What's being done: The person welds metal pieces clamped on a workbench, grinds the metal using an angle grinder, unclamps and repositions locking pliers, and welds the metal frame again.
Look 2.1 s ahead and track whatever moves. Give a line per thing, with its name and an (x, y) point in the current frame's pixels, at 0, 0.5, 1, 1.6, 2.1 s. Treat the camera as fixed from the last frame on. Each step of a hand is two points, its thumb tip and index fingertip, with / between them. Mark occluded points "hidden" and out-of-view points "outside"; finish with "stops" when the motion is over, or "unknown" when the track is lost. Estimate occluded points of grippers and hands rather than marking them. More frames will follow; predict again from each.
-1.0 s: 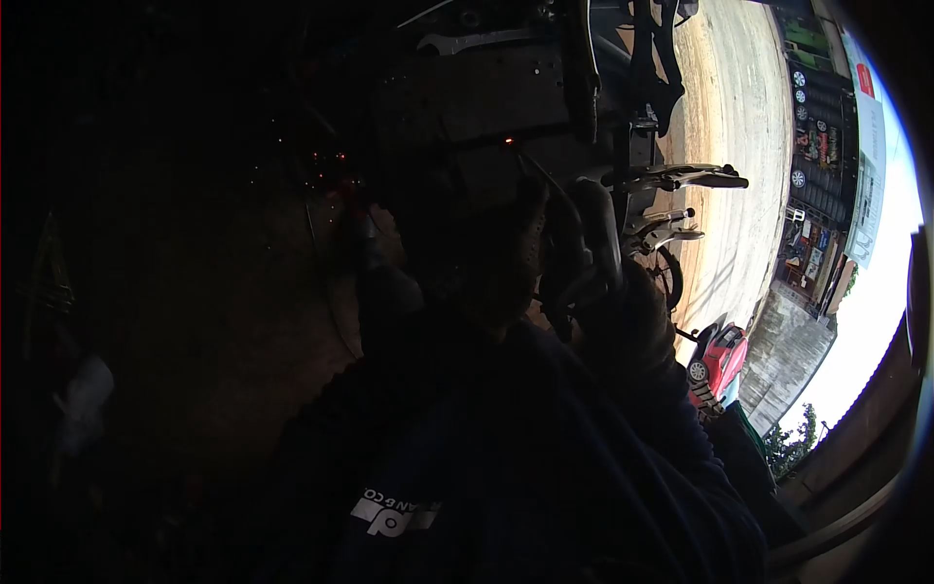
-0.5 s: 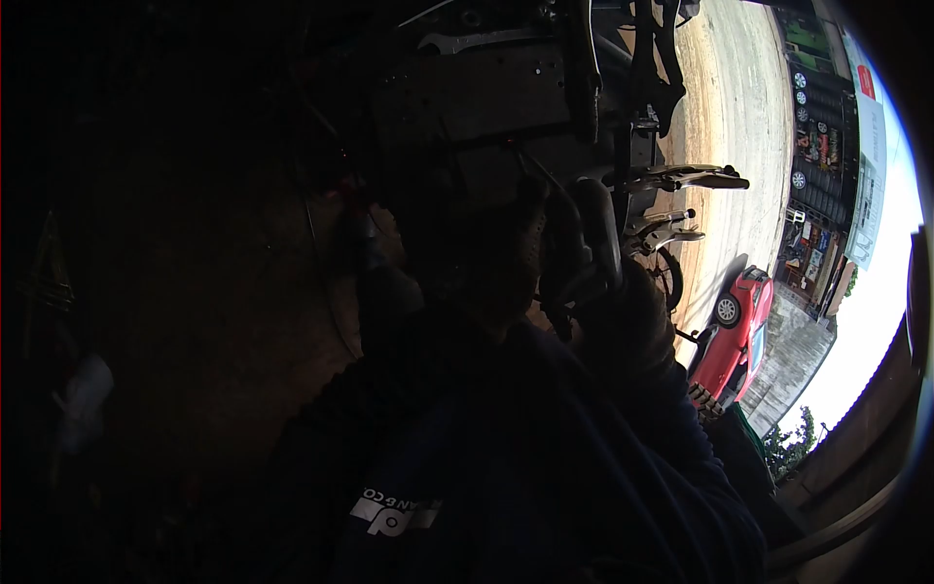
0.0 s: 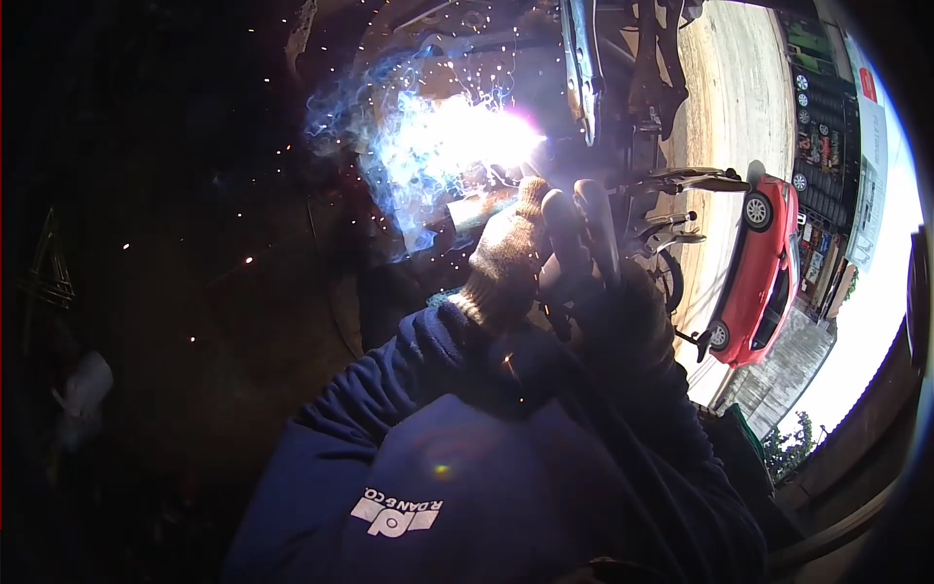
welding electrode holder with rod: (565, 234) (601, 243) (593, 231) (589, 225) (598, 213)
left hand: (573, 247)/(575, 230) (567, 208)/(591, 217) (565, 203)/(580, 210) (592, 227)/(595, 202) (572, 199)/(566, 191)
right hand: (570, 257)/(571, 216) (607, 289)/(606, 260) (604, 282)/(608, 250) (594, 279)/(593, 248) (599, 264)/(602, 231)

